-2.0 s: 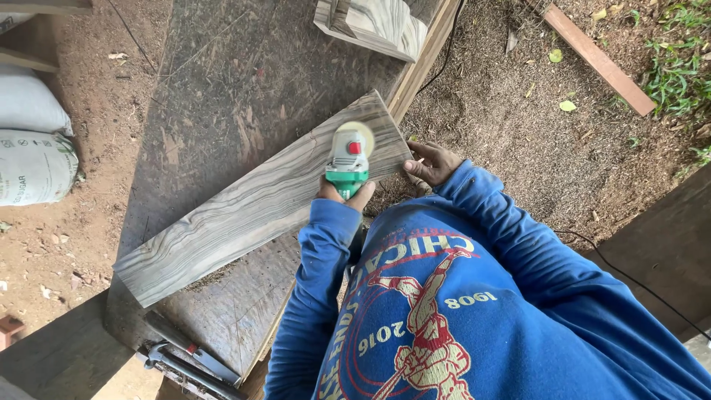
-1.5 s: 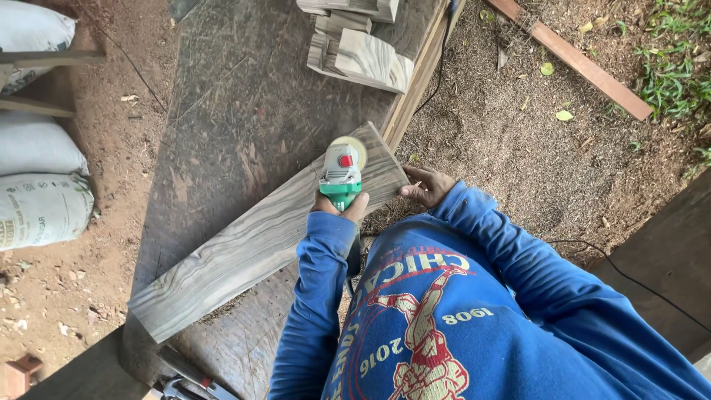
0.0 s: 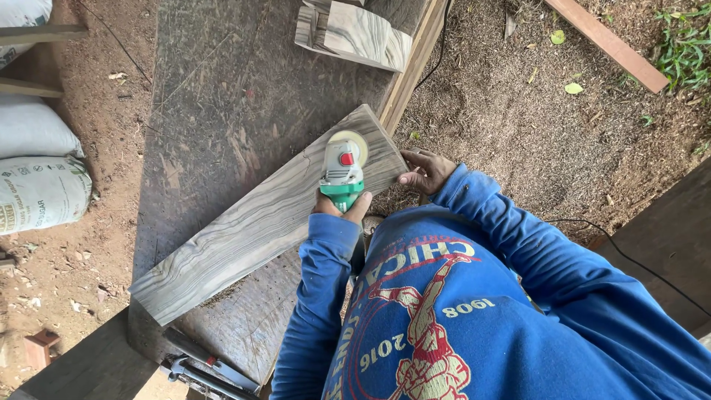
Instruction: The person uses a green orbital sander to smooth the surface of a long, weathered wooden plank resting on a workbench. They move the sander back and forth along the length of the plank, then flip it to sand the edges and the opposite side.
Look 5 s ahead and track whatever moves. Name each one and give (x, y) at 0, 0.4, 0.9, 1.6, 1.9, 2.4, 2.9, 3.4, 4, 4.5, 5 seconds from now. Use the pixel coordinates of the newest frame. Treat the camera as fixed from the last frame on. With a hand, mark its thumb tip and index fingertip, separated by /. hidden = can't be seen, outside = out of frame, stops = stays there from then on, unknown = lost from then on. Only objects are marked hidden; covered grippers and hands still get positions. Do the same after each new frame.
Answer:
green and silver power sander: (342, 174) (360, 174) (357, 183) (371, 185) (343, 201) (291, 237) (225, 326) (187, 331) (179, 307) (169, 306) (183, 299)
left hand: (368, 197)/(340, 183) (383, 198)/(354, 183) (380, 205)/(353, 191) (392, 210)/(357, 199) (366, 221)/(337, 212) (311, 251)/(289, 244) (243, 324)/(240, 320) (197, 326)/(199, 326) (191, 303)/(190, 303) (183, 303)/(178, 301) (197, 296)/(193, 296)
right hand: (402, 183)/(399, 156) (401, 185)/(400, 154) (404, 182)/(403, 164) (436, 150)/(431, 139) (418, 145)/(418, 127) (385, 164)/(388, 120) (273, 249)/(245, 215) (246, 254)/(222, 213) (249, 254)/(225, 214) stops

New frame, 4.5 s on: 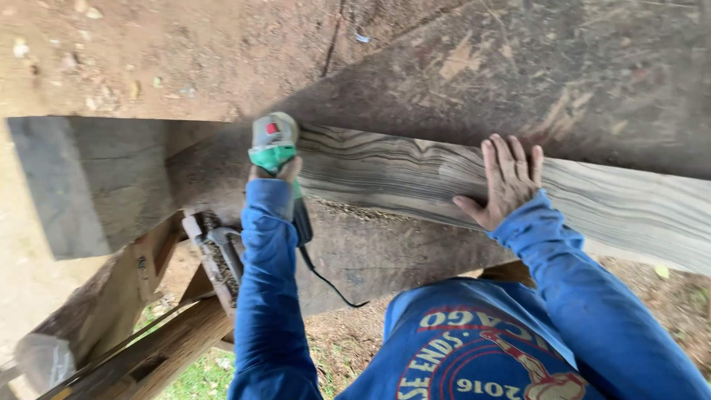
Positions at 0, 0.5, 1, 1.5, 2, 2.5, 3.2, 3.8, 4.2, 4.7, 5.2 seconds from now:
green and silver power sander: (273, 147) (286, 151) (306, 154) (329, 156) (354, 155) (383, 159) (437, 168) (473, 173) (490, 182) (475, 186) (296, 176)
left hand: (297, 160)/(282, 148) (308, 165)/(294, 157) (330, 171)/(313, 158) (353, 176)/(336, 164) (376, 178)/(356, 163) (404, 183)/(384, 167) (455, 197)/(432, 175) (490, 205)/(464, 180) (506, 214)/(475, 187) (492, 220)/(462, 193) (321, 189)/(305, 183)
right hand: (455, 200)/(488, 142) (455, 199)/(488, 142) (453, 199)/(487, 141) (454, 199)/(489, 139) (458, 202)/(494, 142) (557, 223)/(627, 181) (591, 228)/(677, 197) (597, 232)/(686, 201) (604, 230)/(692, 202) (619, 234)/(710, 210) (555, 218)/(632, 182)

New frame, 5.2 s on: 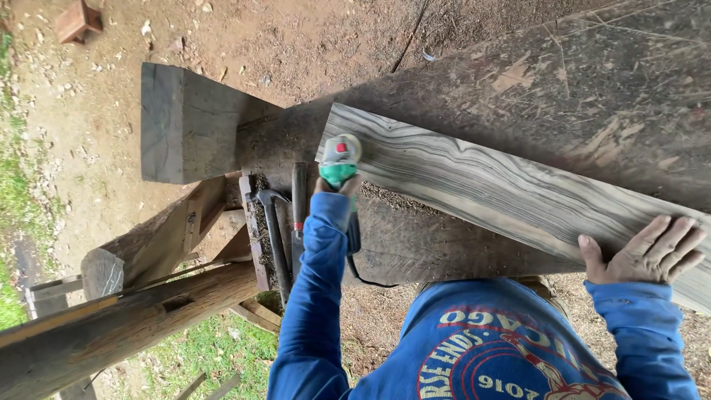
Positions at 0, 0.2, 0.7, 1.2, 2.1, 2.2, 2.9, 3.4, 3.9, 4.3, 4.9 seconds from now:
green and silver power sander: (339, 163) (321, 163) (325, 152) (343, 150) (397, 169) (406, 172) (450, 192) (484, 206) (515, 215) (544, 221) (594, 237)
left hand: (360, 178)/(346, 172) (340, 175)/(327, 171) (341, 166)/(330, 158) (361, 168)/(349, 157) (410, 194)/(397, 175) (420, 197)/(406, 179) (462, 220)/(445, 199) (497, 236)/(476, 209) (525, 248)/(502, 218) (553, 256)/(527, 222) (601, 274)/(572, 237)
right hand: (583, 246)/(669, 222) (585, 242)/(668, 219) (578, 231)/(667, 207) (567, 230)/(652, 208) (561, 240)/(642, 214) (566, 243)/(649, 219) (608, 264)/(706, 251) (623, 273)/outside (624, 284)/outside (638, 306)/outside (609, 361)/(614, 362)

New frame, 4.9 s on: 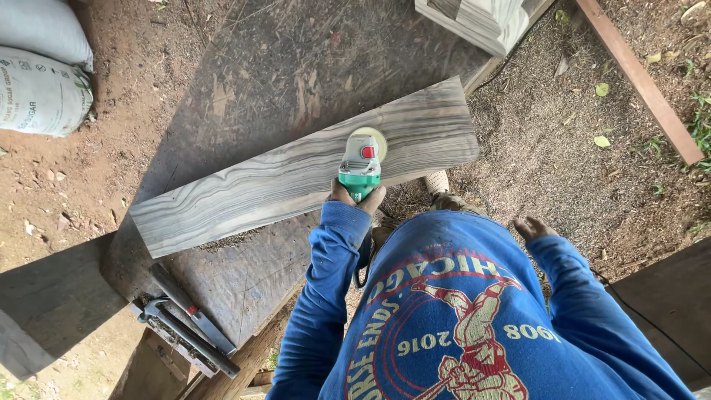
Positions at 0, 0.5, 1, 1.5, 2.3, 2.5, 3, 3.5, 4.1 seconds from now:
green and silver power sander: (361, 167) (396, 151) (422, 138) (474, 131) (443, 113) (435, 114) (408, 128) (376, 141) (327, 162)
left hand: (383, 191)/(355, 177) (418, 176)/(387, 159) (440, 168)/(407, 153) (484, 164)/(448, 141) (460, 145)/(423, 130) (453, 144)/(416, 132) (429, 156)/(395, 144) (399, 166)/(363, 158) (350, 185)/(321, 180)
right hand: (512, 221)/(527, 215) (535, 210)/(540, 210) (537, 215)/(545, 219) (535, 217)/(539, 218) (532, 217)/(536, 218) (534, 215)/(537, 217) (528, 206)/(532, 207) (520, 203)/(522, 203) (514, 205)/(516, 206)

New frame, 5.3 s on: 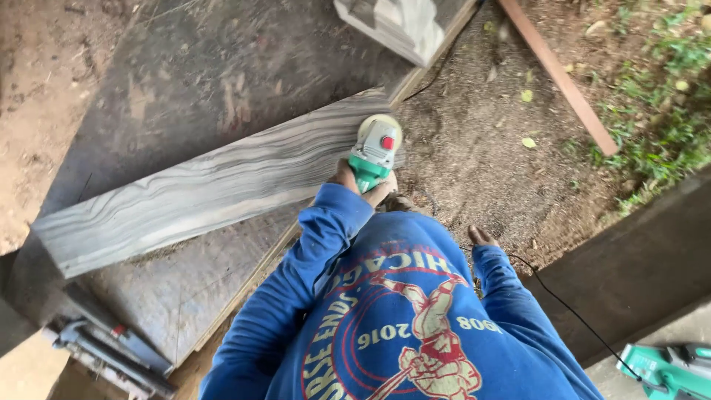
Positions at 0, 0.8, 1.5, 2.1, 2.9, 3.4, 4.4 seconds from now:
green and silver power sander: (374, 154) (326, 179) (285, 189) (261, 195) (226, 214) (194, 223) (146, 250)
left hand: (389, 185)/(357, 167) (344, 207)/(313, 196) (307, 213)/(274, 199) (283, 215)/(257, 210) (249, 230)/(229, 229) (218, 234)/(199, 237) (169, 257)/(158, 264)
right hand: (470, 227)/(474, 229) (462, 210)/(464, 212) (457, 209)/(462, 208) (457, 202)/(464, 203) (419, 156)/(427, 149) (375, 151)/(395, 136) (440, 128)/(438, 128)

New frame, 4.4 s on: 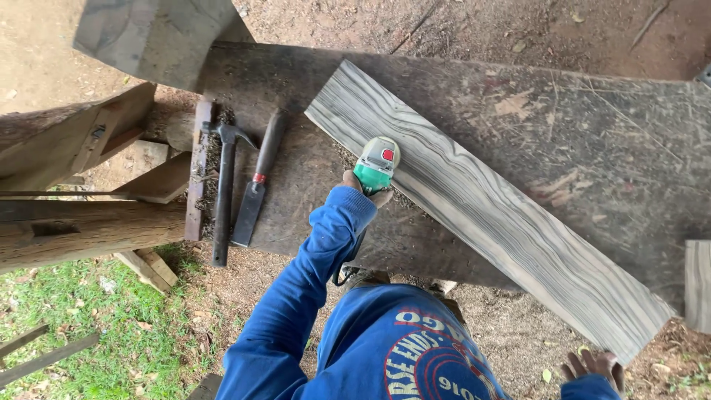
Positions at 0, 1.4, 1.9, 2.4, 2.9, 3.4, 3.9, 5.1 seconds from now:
green and silver power sander: (377, 167) (305, 132) (314, 139) (335, 137) (310, 127) (318, 120) (331, 106) (367, 138)
left hand: (390, 197)/(360, 179) (326, 152)/(304, 152) (334, 160)/(313, 152) (350, 163)/(334, 147) (326, 146)/(312, 141) (334, 139)/(319, 130) (344, 129)/(335, 117) (377, 166)/(366, 145)
right hand: (621, 363)/(603, 350) (624, 377)/(603, 360) (622, 368)/(611, 361) (599, 339)/(594, 335) (574, 371)/(579, 362) unknown

